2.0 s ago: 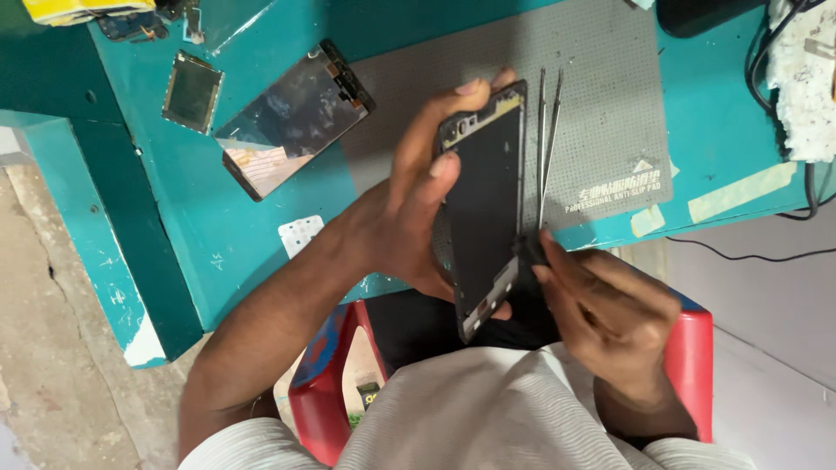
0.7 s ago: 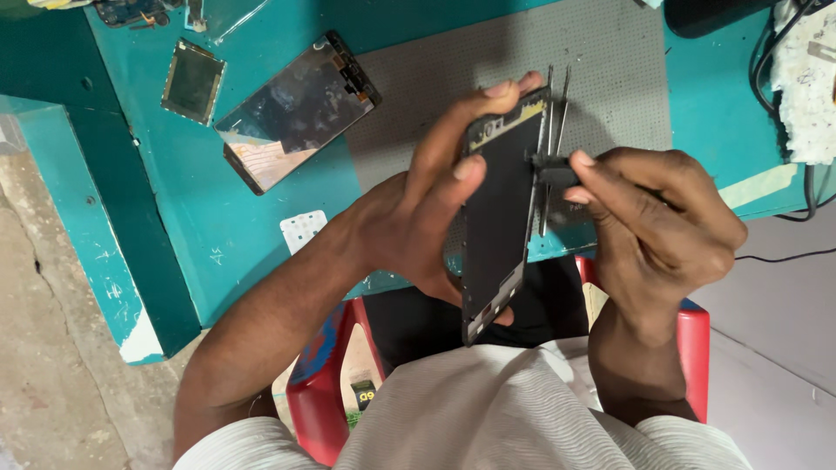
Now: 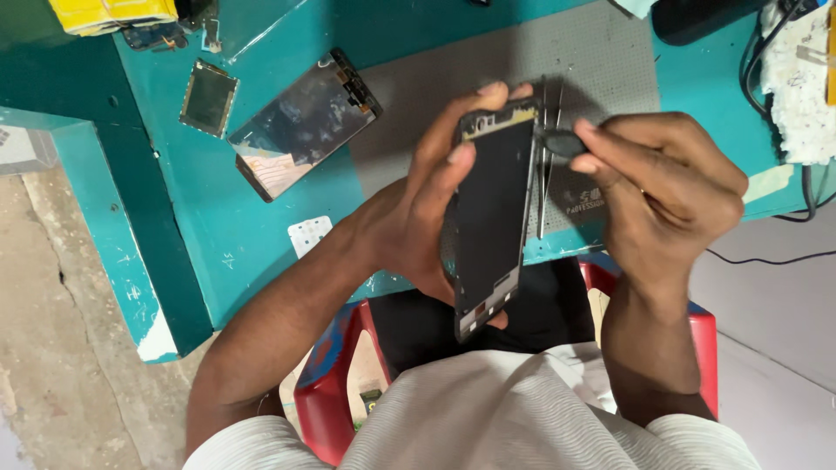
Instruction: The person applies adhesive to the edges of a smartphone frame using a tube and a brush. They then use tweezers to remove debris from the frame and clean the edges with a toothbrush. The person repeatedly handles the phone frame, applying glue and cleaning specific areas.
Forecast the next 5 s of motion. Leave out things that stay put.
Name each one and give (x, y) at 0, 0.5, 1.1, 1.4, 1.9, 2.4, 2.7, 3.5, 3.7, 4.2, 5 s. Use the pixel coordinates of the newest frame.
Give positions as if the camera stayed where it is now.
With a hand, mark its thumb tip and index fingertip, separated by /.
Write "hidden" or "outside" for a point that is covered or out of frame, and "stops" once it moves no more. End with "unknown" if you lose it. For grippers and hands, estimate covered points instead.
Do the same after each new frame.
black smartphone frame: (492, 217) (492, 206) (485, 212) (479, 208) (486, 221) (493, 219) (498, 227) (514, 227) (519, 214) (536, 185) (505, 184)
green and black toothbrush: (594, 154) (560, 269) (573, 113) (564, 202) outside (635, 130) (624, 135) (619, 136) (624, 142) (637, 143) (602, 143)
left hand: (502, 332)/(463, 151) (501, 324)/(460, 142) (491, 333)/(441, 119) (495, 342)/(424, 116) (508, 338)/(429, 161) (514, 331)/(436, 188) (513, 327)/(450, 211) (510, 300)/(470, 254) (513, 268)/(502, 198) (498, 230)/(502, 277) (508, 237)/(499, 131)
right hand: (578, 149)/(592, 128) (570, 264)/(562, 249) (581, 115)/(568, 102) (567, 186)/(561, 176) (624, 7)/outside (570, 134)/(561, 125) (562, 146)/(554, 137) (570, 154)/(553, 141) (558, 161)/(562, 142) (547, 137)/(564, 120) (555, 109)/(567, 110)

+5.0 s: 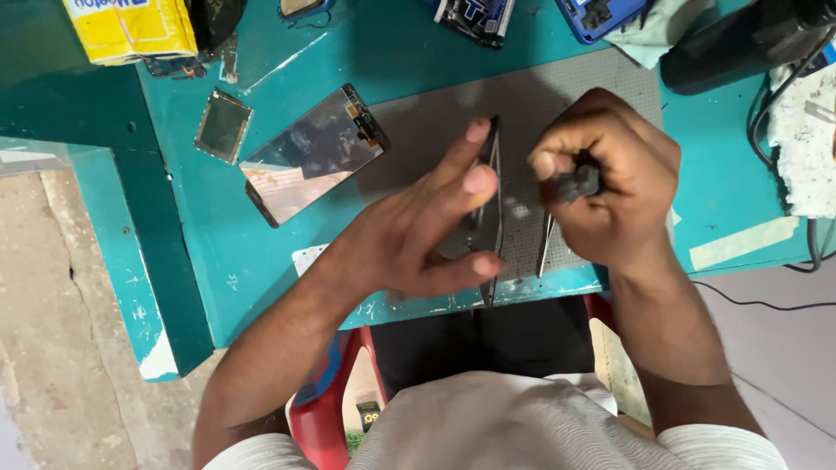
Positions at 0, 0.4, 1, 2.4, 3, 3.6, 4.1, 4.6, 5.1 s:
black smartphone frame: (490, 215) (485, 220) (494, 232) (498, 222) (494, 220) (491, 217) stops
green and black toothbrush: (581, 181) (603, 168) (594, 197) (556, 165) (579, 196) (593, 183) (575, 190) (566, 192) (562, 193)
left hand: (494, 264)/(482, 169) (470, 251)/(461, 159) (486, 272)/(475, 172) (510, 271)/(495, 179) (502, 263)/(487, 162) (497, 258)/(483, 161) (497, 257)/(487, 181) (497, 260)/(482, 159) (500, 262)/(481, 166)
right hand: (539, 148)/(549, 150) (556, 133)/(566, 153) (521, 167)/(542, 151) (504, 164)/(526, 150) (512, 158)/(525, 145) (533, 155)/(535, 147) (520, 155)/(523, 153) (519, 156)/(516, 151) (515, 158)/(515, 149)

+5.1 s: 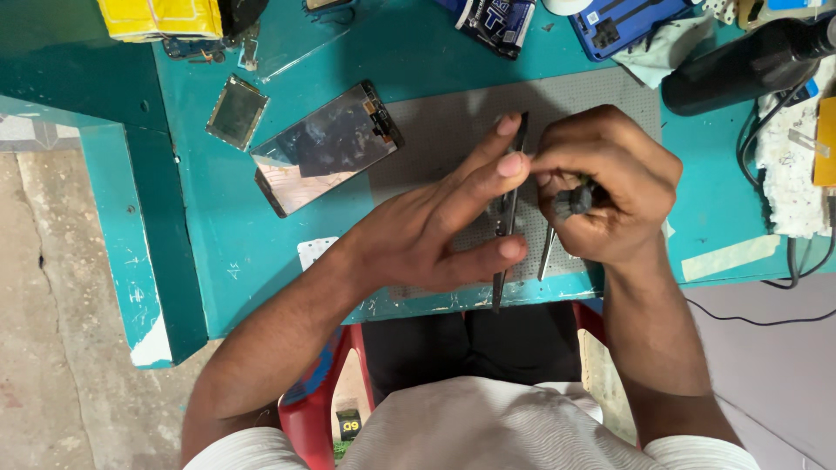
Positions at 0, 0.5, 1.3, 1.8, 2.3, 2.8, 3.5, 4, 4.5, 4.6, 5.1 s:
black smartphone frame: (508, 213) (509, 213) (506, 211) (503, 209) (510, 212) (513, 214) (491, 217) (497, 241) (493, 249) (491, 248) (471, 234)
green and black toothbrush: (581, 195) (586, 190) (583, 188) (592, 184) (590, 182) (578, 192) (608, 161) (628, 120) (620, 74) (619, 69) (634, 92)
left hand: (515, 260)/(508, 163) (516, 252)/(520, 196) (512, 252)/(515, 190) (510, 254)/(505, 153) (518, 257)/(517, 162) (514, 244)/(529, 214) (485, 255)/(479, 163) (503, 292)/(468, 280) (505, 319)/(457, 265) (505, 325)/(453, 257) (509, 327)/(411, 201)
right hand: (536, 159)/(538, 150) (537, 157)/(540, 147) (535, 160)/(536, 150) (538, 155)/(545, 144) (522, 156)/(539, 139) (528, 150)/(544, 150) (555, 129)/(573, 125) (586, 95)/(601, 85) (617, 91)/(618, 46) (619, 91)/(634, 27) (599, 78)/(620, 68)

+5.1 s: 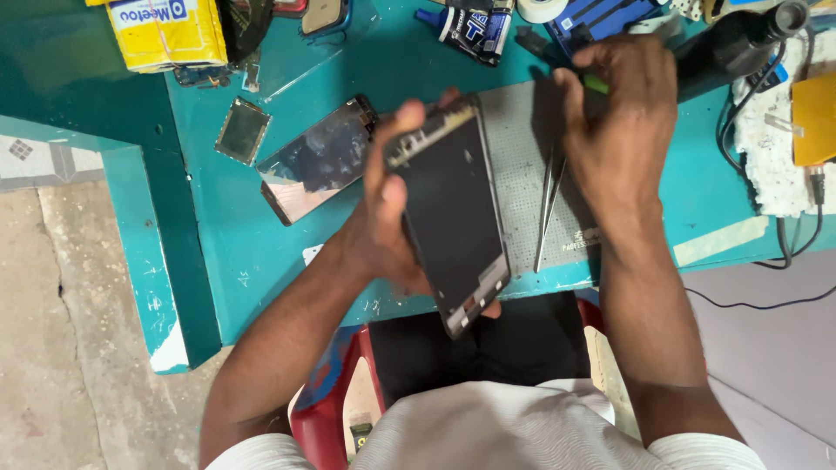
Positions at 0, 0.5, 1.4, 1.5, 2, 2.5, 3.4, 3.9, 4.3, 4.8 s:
black smartphone frame: (453, 215) (446, 207) (429, 205) (429, 204) (428, 194) (414, 196) (437, 195) (483, 175) (488, 171) (484, 149)
green and black toothbrush: (596, 84) (558, 114) stops
left hand: (499, 309)/(391, 178) (502, 303)/(372, 180) (494, 305)/(345, 182) (494, 305)/(343, 181) (349, 167)/(449, 123) (320, 164)/(453, 157) (479, 317)/(342, 130) (495, 299)/(387, 120) (494, 304)/(377, 127) (506, 270)/(371, 137)
right hand: (568, 77)/(586, 66) (546, 92)/(548, 90) (514, 108)/(513, 102) (518, 110)/(511, 102) (519, 108)/(513, 107) (519, 112)/(517, 112) (520, 220)/(513, 191) (533, 240)/(534, 206) (536, 243)/(541, 205) (541, 190)/(542, 177)

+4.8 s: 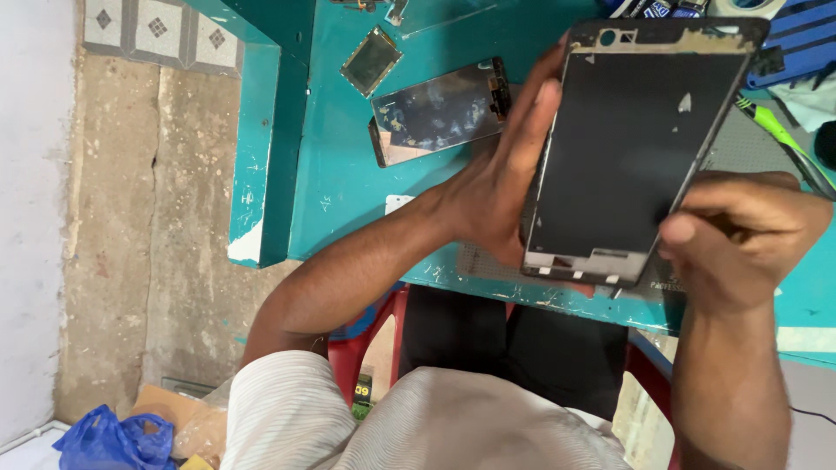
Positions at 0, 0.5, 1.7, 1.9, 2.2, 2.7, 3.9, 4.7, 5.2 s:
black smartphone frame: (627, 154) (694, 91) (693, 109) (691, 112) (688, 114) (692, 113) (691, 114) (694, 114) (689, 100)
left hand: (595, 285)/(544, 102) (572, 229)/(580, 102) (553, 171)/(573, 110) (548, 169)/(573, 108) (549, 166)/(572, 107) (553, 167)/(576, 107) (555, 153)/(577, 107) (554, 161)/(579, 112) (553, 172)/(578, 104)
right hand: (667, 216)/(669, 203) (714, 185)/(703, 180) (685, 192)/(691, 182) (680, 197)/(693, 183) (672, 199)/(694, 185) (677, 197)/(694, 181) (669, 194)/(686, 185) (676, 191)/(694, 181) (705, 169)/(701, 185)

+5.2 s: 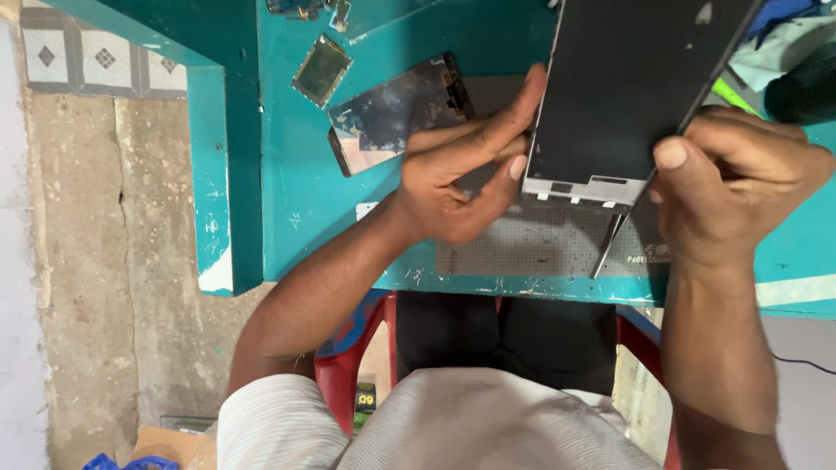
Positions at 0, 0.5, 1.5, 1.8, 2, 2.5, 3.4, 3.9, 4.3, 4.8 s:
black smartphone frame: (634, 72) (629, 87) (623, 70) (625, 68) (624, 70) (628, 67) (636, 77) (635, 79) (632, 77) (611, 48)
left hand: (512, 159)/(525, 88) (496, 190)/(508, 92) (492, 178)/(503, 77) (492, 178)/(503, 82) (492, 180)/(503, 85) (493, 178)/(504, 85) (500, 176)/(513, 94) (502, 179)/(513, 94) (499, 177)/(512, 99) (494, 166)/(498, 80)
right hand: (658, 140)/(658, 155) (653, 186)/(647, 147) (691, 170)/(643, 145) (692, 165)/(644, 144) (686, 162)/(644, 144) (690, 164)/(644, 143) (688, 190)/(639, 154) (684, 190)/(641, 155) (682, 188)/(640, 152) (649, 111)/(647, 120)

